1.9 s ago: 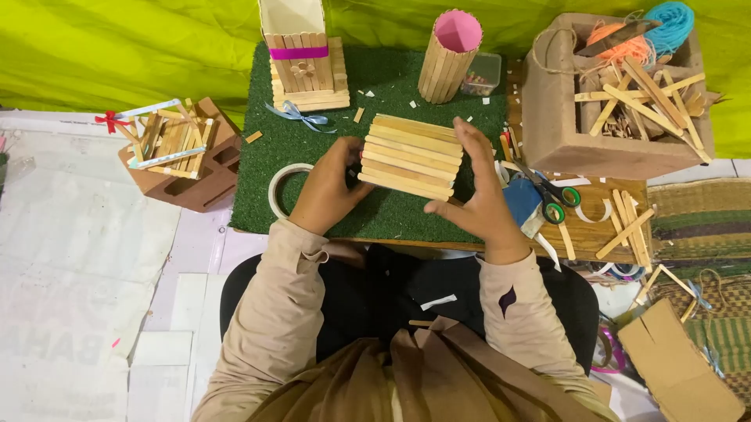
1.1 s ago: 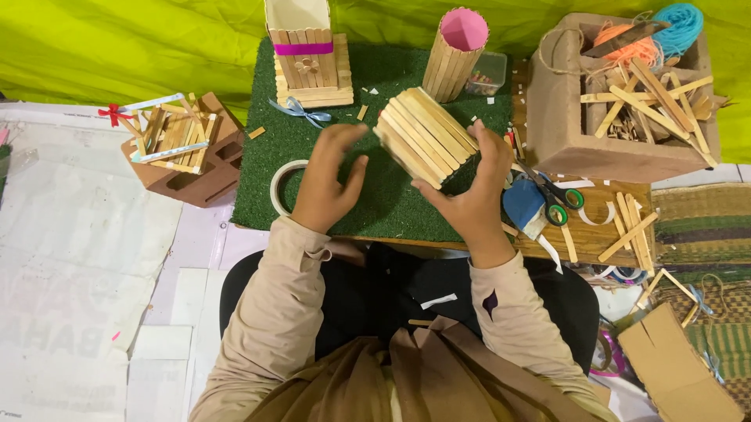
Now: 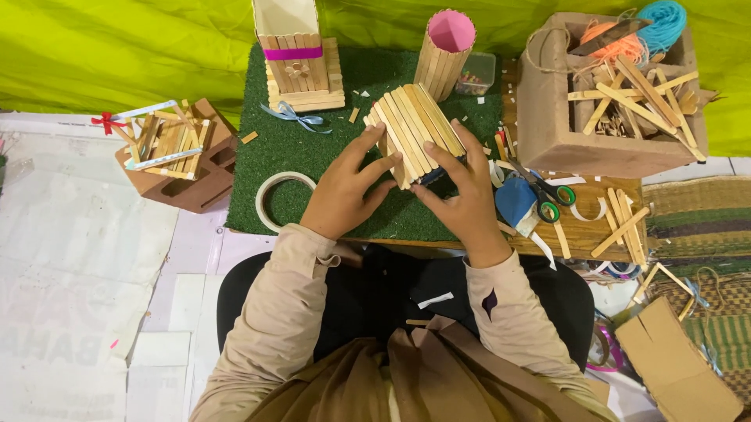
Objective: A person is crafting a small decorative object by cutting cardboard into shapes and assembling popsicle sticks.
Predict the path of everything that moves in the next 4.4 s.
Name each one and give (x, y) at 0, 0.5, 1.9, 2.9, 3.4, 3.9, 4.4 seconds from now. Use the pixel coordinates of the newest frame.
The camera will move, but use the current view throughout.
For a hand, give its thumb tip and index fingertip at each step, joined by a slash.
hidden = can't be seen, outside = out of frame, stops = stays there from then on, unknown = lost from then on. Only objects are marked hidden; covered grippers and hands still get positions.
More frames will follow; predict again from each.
left hand: (391, 178)/(404, 153) (383, 134)/(366, 95) (371, 140)/(366, 128) (393, 169)/(371, 114) (419, 192)/(381, 124) (399, 168)/(399, 128) (399, 163)/(413, 150)
right hand: (412, 181)/(424, 140) (414, 185)/(422, 146) (434, 164)/(457, 127) (448, 153)/(462, 127) (452, 151)/(470, 114) (422, 164)/(418, 133) (400, 185)/(421, 142)

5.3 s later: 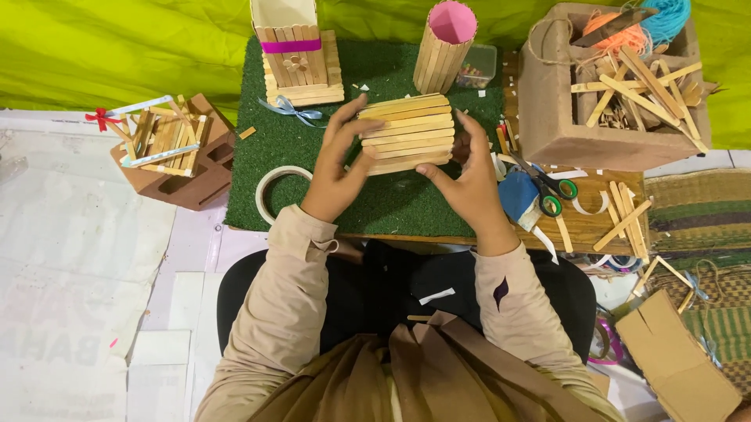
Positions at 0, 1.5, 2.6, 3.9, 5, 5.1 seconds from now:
arch-shaped cardboard piece, blue on one side: (522, 197) (522, 197) (522, 197) (522, 197) (526, 181) (530, 178)
left hand: (362, 140)/(387, 136) (401, 158)/(391, 114) (402, 159)/(388, 113) (400, 153)/(388, 111) (394, 150)/(383, 107) (395, 150)/(384, 106)
right hand: (418, 164)/(461, 112) (413, 162)/(470, 120) (425, 162)/(458, 126) (448, 161)/(450, 154) (526, 198)/(530, 190) (546, 180)/(542, 177)

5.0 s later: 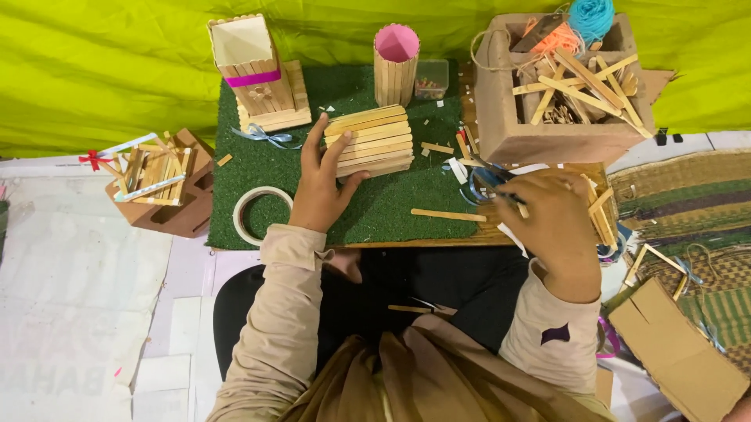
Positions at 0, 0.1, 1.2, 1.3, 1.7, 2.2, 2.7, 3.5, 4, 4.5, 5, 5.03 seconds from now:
arch-shaped cardboard piece, blue on one side: (493, 184) (492, 181) (379, 202) (378, 202) (379, 204) (425, 186) (481, 173) (486, 187) stops
left hand: (367, 166)/(349, 128) (368, 167)/(350, 127) (368, 169)/(351, 130) (369, 169)/(351, 130) (370, 169)/(345, 128) (370, 183)/(341, 131) (369, 174)/(351, 145) (348, 164)/(315, 124) (349, 161)/(309, 119) (359, 166)/(312, 112) stops
right hand: (496, 201)/(499, 193) (509, 182)/(504, 179) (398, 195)/(396, 187) (399, 194)/(396, 187) (400, 195)/(396, 191) (452, 182)/(449, 175) (510, 165)/(505, 153) (399, 167)/(380, 154) (392, 129)/(385, 123) (402, 168)/(407, 95) (400, 151)/(422, 83) (399, 154)/(418, 90)

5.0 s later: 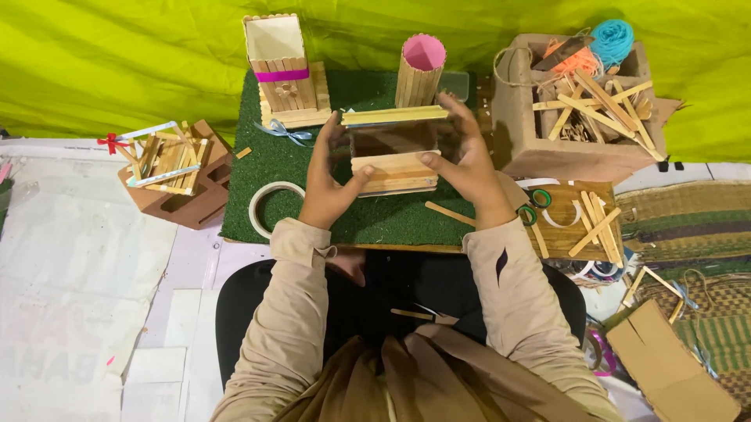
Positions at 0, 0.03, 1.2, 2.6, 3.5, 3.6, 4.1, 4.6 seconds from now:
left hand: (374, 168)/(333, 114) (373, 168)/(333, 114) (368, 167)/(349, 120) (366, 166)/(350, 112) (360, 157)/(356, 131) (358, 153)/(358, 130) (353, 176)/(366, 145) (354, 146)/(352, 119)
right hand: (420, 155)/(445, 92) (419, 158)/(441, 99) (422, 153)/(428, 111) (399, 204)/(400, 131) (400, 186)/(410, 122) (401, 186)/(408, 125) (398, 189)/(403, 137) (381, 197)/(412, 128)

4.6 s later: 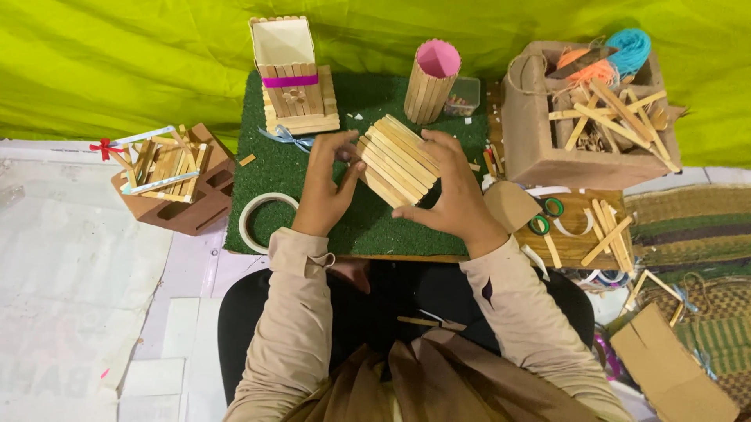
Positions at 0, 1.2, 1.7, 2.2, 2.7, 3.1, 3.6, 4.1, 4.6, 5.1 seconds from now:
left hand: (359, 161)/(358, 134) (382, 192)/(364, 144) (387, 198)/(352, 132) (372, 173)/(368, 134) (379, 181)/(350, 136) (347, 167)/(360, 139) (347, 160)/(352, 148) (354, 160)/(356, 152) (345, 156)/(340, 151) (302, 153)/(303, 145)
right hand: (389, 213)/(420, 143) (432, 192)/(449, 151) (432, 187)/(441, 152) (418, 193)/(434, 152) (416, 191)/(439, 146) (438, 187)/(444, 147) (436, 193)/(440, 149) (420, 193)/(436, 152) (419, 189)/(430, 161) (395, 210)/(437, 156)

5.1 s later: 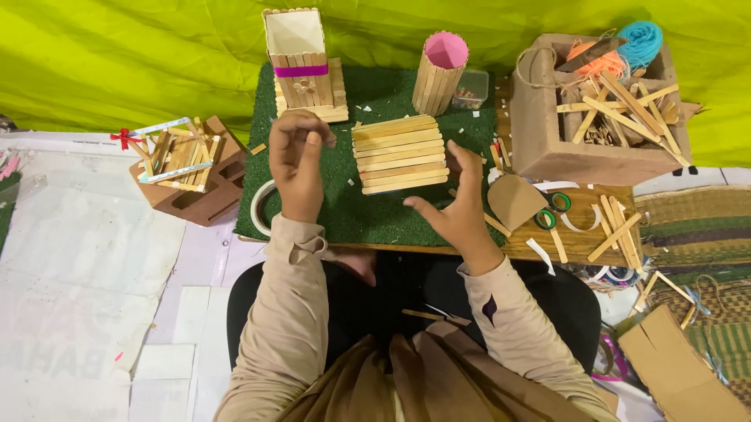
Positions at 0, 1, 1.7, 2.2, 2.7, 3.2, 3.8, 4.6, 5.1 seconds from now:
popsicle stick chest with curved lid: (400, 155) (402, 138) (400, 131) (396, 142) stops
arch-shaped cardboard piece, blue on one side: (515, 200) (515, 200) (515, 200) (515, 200) (515, 200) (515, 200) (515, 200) (515, 200) (570, 177)
left hand: (314, 131)/(315, 124) (241, 172)/(264, 193) (374, 182)/(376, 149) (357, 175)/(342, 136) (362, 171)/(362, 145) (361, 170)/(351, 138) (364, 174)/(359, 148) (370, 173)/(356, 139) (362, 177)/(350, 141)
right hand: (404, 196)/(450, 143) (429, 131)/(438, 121) (436, 97)/(441, 89) (414, 179)/(420, 159) (414, 173)/(409, 144) (412, 175)/(422, 131) (408, 177)/(435, 121) (412, 171)/(422, 132) (507, 184)/(515, 157)

